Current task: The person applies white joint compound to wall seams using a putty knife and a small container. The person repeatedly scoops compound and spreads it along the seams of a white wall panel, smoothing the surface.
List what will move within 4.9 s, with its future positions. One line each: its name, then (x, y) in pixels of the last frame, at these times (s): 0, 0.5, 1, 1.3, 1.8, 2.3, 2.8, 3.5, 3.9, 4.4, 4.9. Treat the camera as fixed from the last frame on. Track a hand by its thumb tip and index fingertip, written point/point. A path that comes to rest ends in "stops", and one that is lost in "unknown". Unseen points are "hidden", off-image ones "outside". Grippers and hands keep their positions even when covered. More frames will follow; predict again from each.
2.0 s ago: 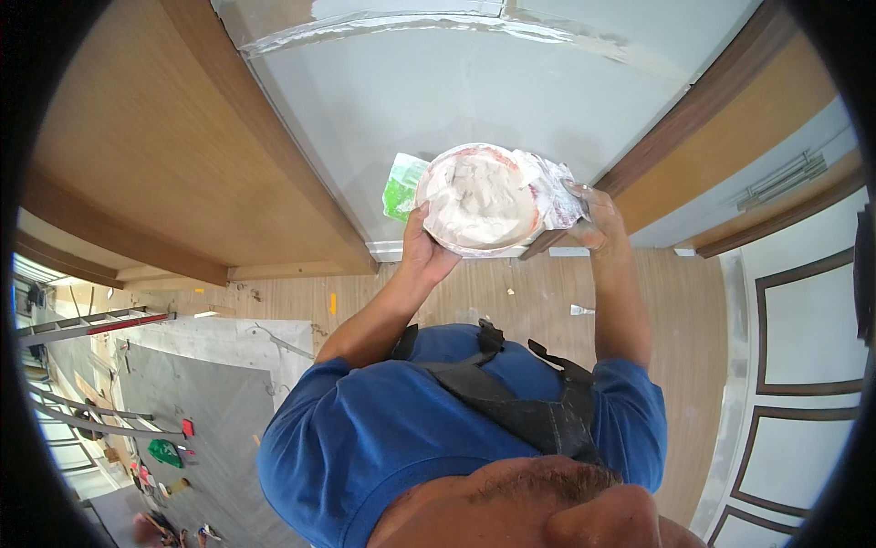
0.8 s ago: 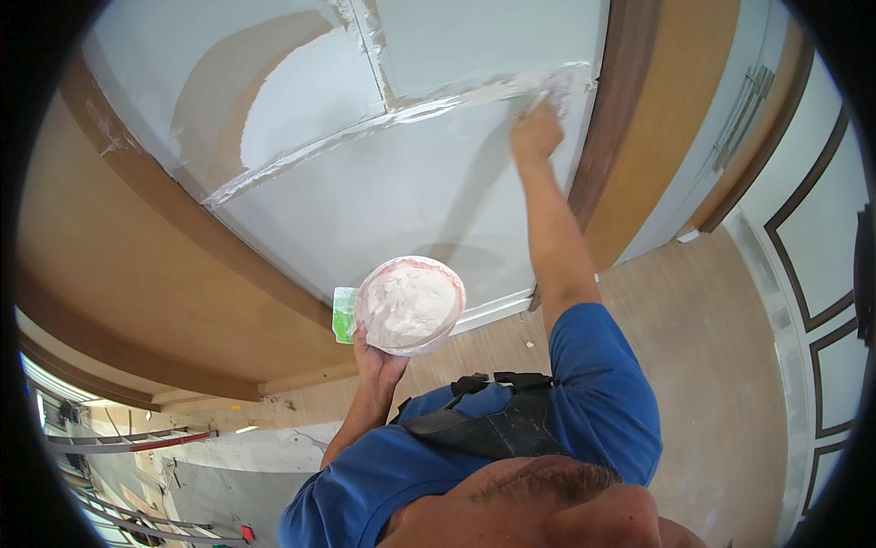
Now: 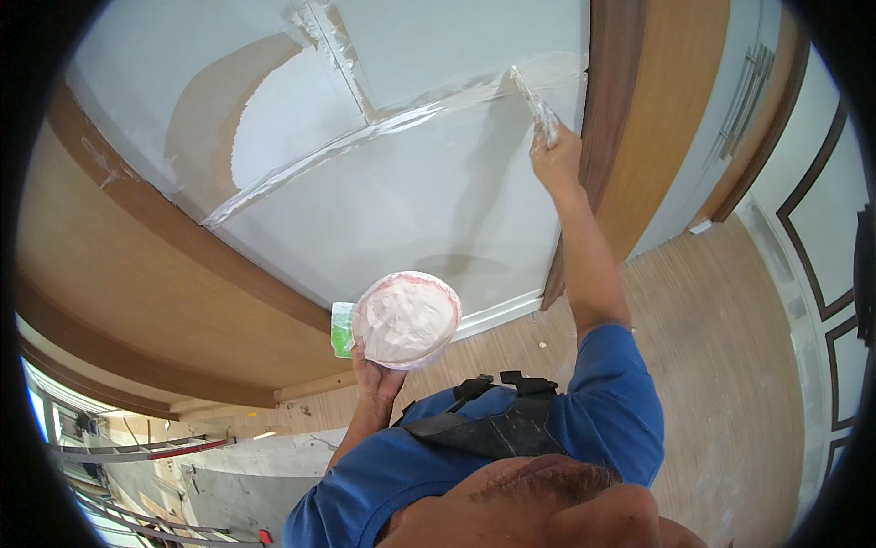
compound-covered putty knife: (535, 105) (574, 82) (572, 79) (516, 124) (570, 76) (576, 70) (583, 80) (587, 71) (592, 70) (508, 98) (516, 96)
left hand: (360, 340)/(381, 312) (359, 339)/(378, 315) (357, 343)/(373, 318) (358, 339)/(377, 311) (358, 338)/(377, 312) (356, 341)/(374, 314) (358, 340)/(377, 308) (355, 346)/(370, 316) (356, 345)/(373, 314) (351, 346)/(373, 316) (344, 354)/(367, 324)
right hand: (540, 126)/(543, 108) (549, 100)/(562, 98) (549, 98)/(561, 97) (510, 147)/(524, 114) (551, 90)/(562, 90) (557, 87)/(566, 87) (562, 102)/(571, 91) (568, 83)/(580, 81) (571, 87)/(580, 86) (493, 119)/(503, 90) (519, 129)/(498, 99)

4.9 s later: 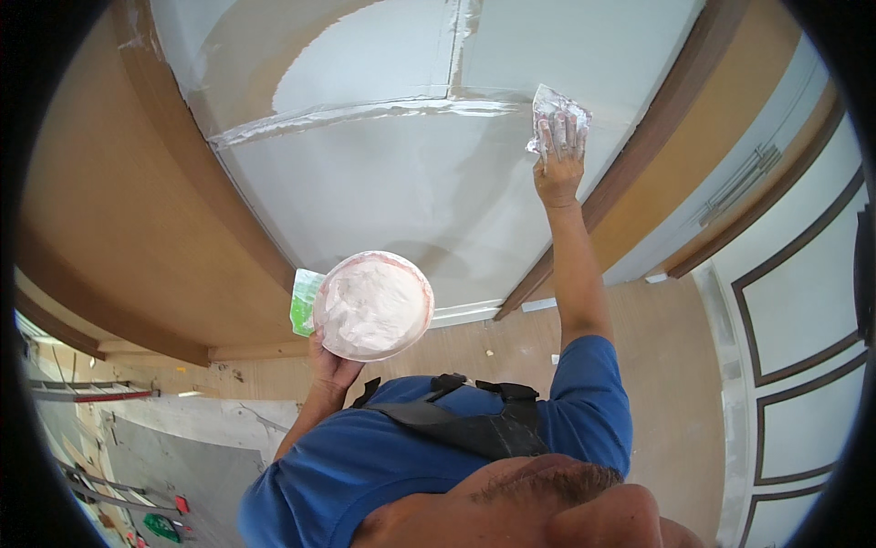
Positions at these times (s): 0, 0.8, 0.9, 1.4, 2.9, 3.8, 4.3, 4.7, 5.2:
round tub of white joint compound: (374, 306) (368, 300) (366, 301) (369, 299) (382, 268) (343, 302) (327, 306) (325, 311) (342, 316)
compound-covered putty knife: (560, 121) (500, 163) (456, 206) (410, 268) (496, 135) (510, 116) (435, 97) (457, 148) (371, 119)
green plastic scraper: (305, 301) (303, 302) (302, 301) (305, 291) (316, 260) (287, 289) (272, 292) (272, 294) (290, 294)
left hand: (320, 328)/(346, 300) (327, 320)/(348, 299) (331, 318)/(349, 293) (340, 318)/(353, 294) (333, 272)/(360, 253) (301, 302)/(326, 288) (285, 305)/(311, 291) (285, 310)/(311, 296) (302, 310)/(328, 299)
right hand: (549, 151)/(546, 118) (497, 168)/(501, 160) (466, 215)/(466, 207) (413, 268)/(410, 265) (488, 168)/(496, 142) (503, 125)/(501, 127) (419, 126)/(430, 87) (446, 172)/(458, 160) (365, 134)/(370, 135)

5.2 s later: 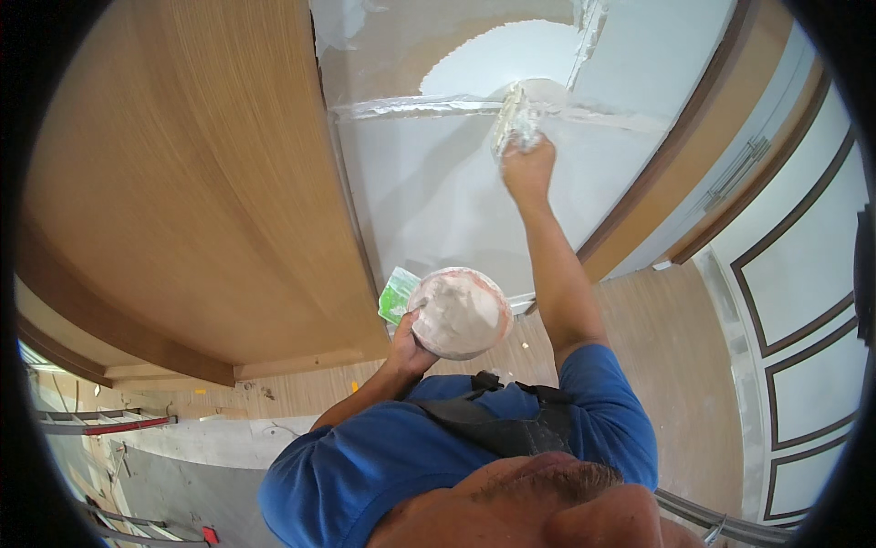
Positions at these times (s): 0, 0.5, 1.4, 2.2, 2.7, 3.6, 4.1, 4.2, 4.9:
compound-covered putty knife: (517, 121) (507, 157) (601, 80) (567, 114) (594, 14) (591, 89) outside outside (602, 29)
right hand: (514, 133)/(513, 135) (500, 189)/(510, 163) (597, 77)/(600, 79) (577, 146)/(577, 124) (588, 25)/(596, 30) (591, 108)/(595, 100) outside outside (620, 64)/(609, 36)

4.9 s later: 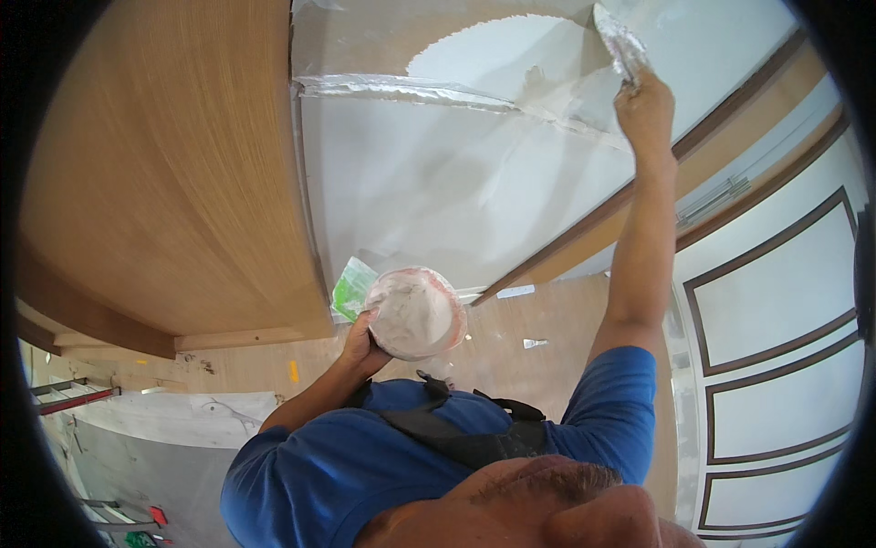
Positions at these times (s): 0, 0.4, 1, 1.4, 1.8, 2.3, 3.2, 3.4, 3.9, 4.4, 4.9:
round tub of white joint compound: (413, 314) (411, 314) (408, 314) (410, 314) (412, 312) (413, 310) (414, 306) (407, 306) (423, 302) (422, 306) (395, 318)
compound-covered putty knife: (620, 44) (537, 124) (481, 152) (583, 130) (520, 144) (522, 180) (558, 157) (589, 148) (547, 192) (606, 149) (618, 163)
green plastic scraper: (352, 289) (349, 293) (344, 298) (346, 298) (348, 293) (349, 294) (351, 296) (346, 291) (363, 282) (364, 272) (335, 283)
right hand: (629, 84)/(625, 52) (534, 156)/(534, 119) (479, 172)/(492, 142) (577, 134)/(575, 133) (514, 154)/(516, 145) (515, 206)/(525, 177) (542, 178)/(568, 145) (575, 169)/(588, 143) (535, 213)/(551, 184) (593, 153)/(591, 155) (615, 168)/(611, 163)

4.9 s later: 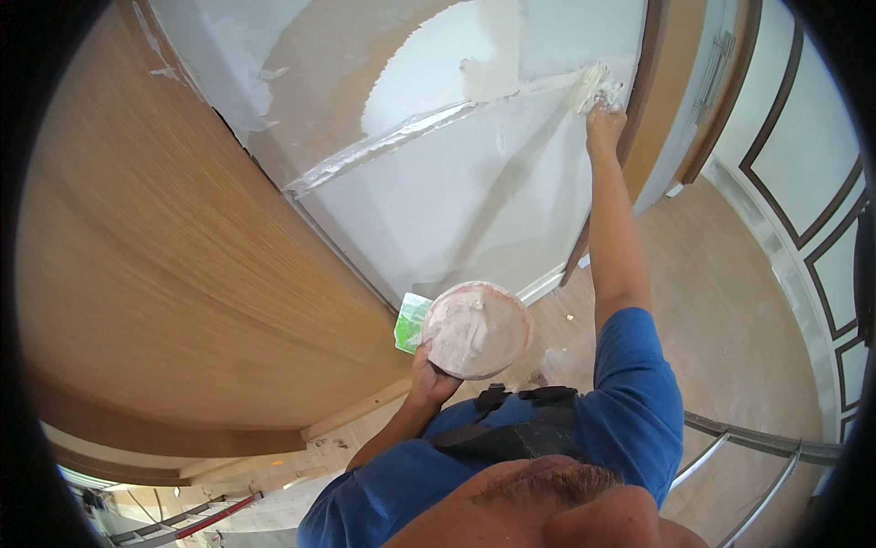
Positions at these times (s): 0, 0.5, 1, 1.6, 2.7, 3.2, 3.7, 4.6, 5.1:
round tub of white joint compound: (476, 330) (491, 308) (506, 300) (499, 298) (479, 310) stops
compound-covered putty knife: (597, 89) (576, 101) (559, 122) (621, 84) (561, 92) (603, 102) (517, 113) (495, 159) (525, 275)
green plastic scraper: (411, 323) (426, 307) (448, 304) (435, 302) (416, 315) (415, 314) (414, 314) stops
left hand: (430, 339)/(452, 320) (447, 321)/(463, 299) (469, 312)/(479, 294) (456, 314)/(472, 292) (442, 324)/(457, 305) unknown
right hand: (597, 95)/(591, 93) (575, 113)/(575, 106) (558, 133)/(555, 122) (620, 93)/(615, 91) (557, 115)/(554, 88) (598, 111)/(600, 101) (518, 131)/(517, 125) (497, 175)/(498, 153) (530, 273)/(524, 264)

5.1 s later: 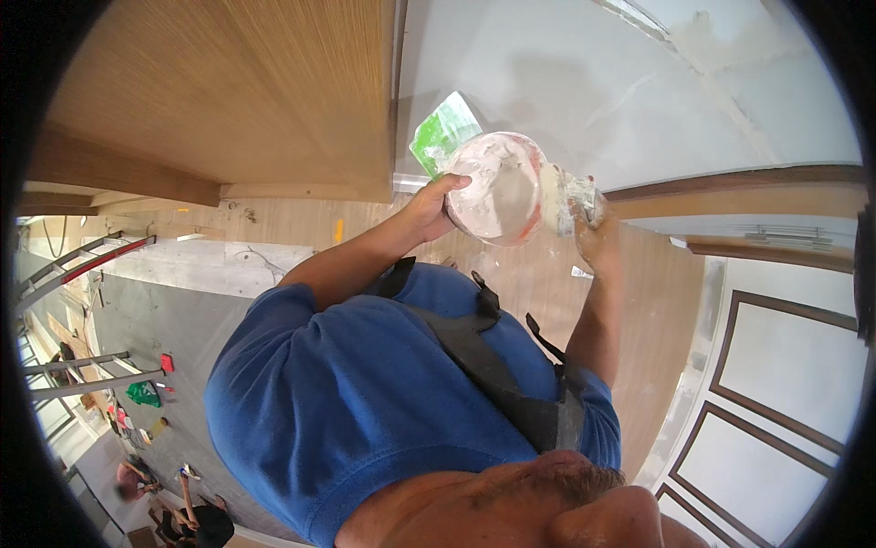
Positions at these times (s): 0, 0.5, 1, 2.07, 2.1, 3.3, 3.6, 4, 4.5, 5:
round tub of white joint compound: (497, 188) (498, 195) (498, 199) (498, 194) (501, 193) (464, 203) (466, 212) (445, 201) (466, 208) (480, 200)
compound-covered putty knife: (568, 200) (543, 187) (525, 184) (621, 127) (634, 121) (568, 74) (660, 68) (551, 0) (535, 66) (674, 106)
green plastic scraper: (442, 136) (447, 133) (452, 134) (443, 138) (445, 137) (435, 145) (426, 149) (417, 144) (427, 148) (426, 147)
left hand: (466, 179)/(488, 170) (465, 188)/(488, 175) (473, 189)/(490, 174) (458, 162)/(482, 163) (459, 162)/(483, 163) (441, 175)/(467, 186) (433, 179)/(460, 185) (424, 175)/(455, 180) (435, 176)/(462, 182) (438, 172)/(466, 174)
right hand: (575, 203)/(575, 190) (549, 184)/(547, 176) (533, 183)/(529, 175) (633, 151)/(634, 136) (646, 145)/(647, 131) (546, 82)/(568, 71) (630, 76)/(637, 70) (512, 21)/outside (526, 97)/(541, 63) (685, 112)/(686, 106)

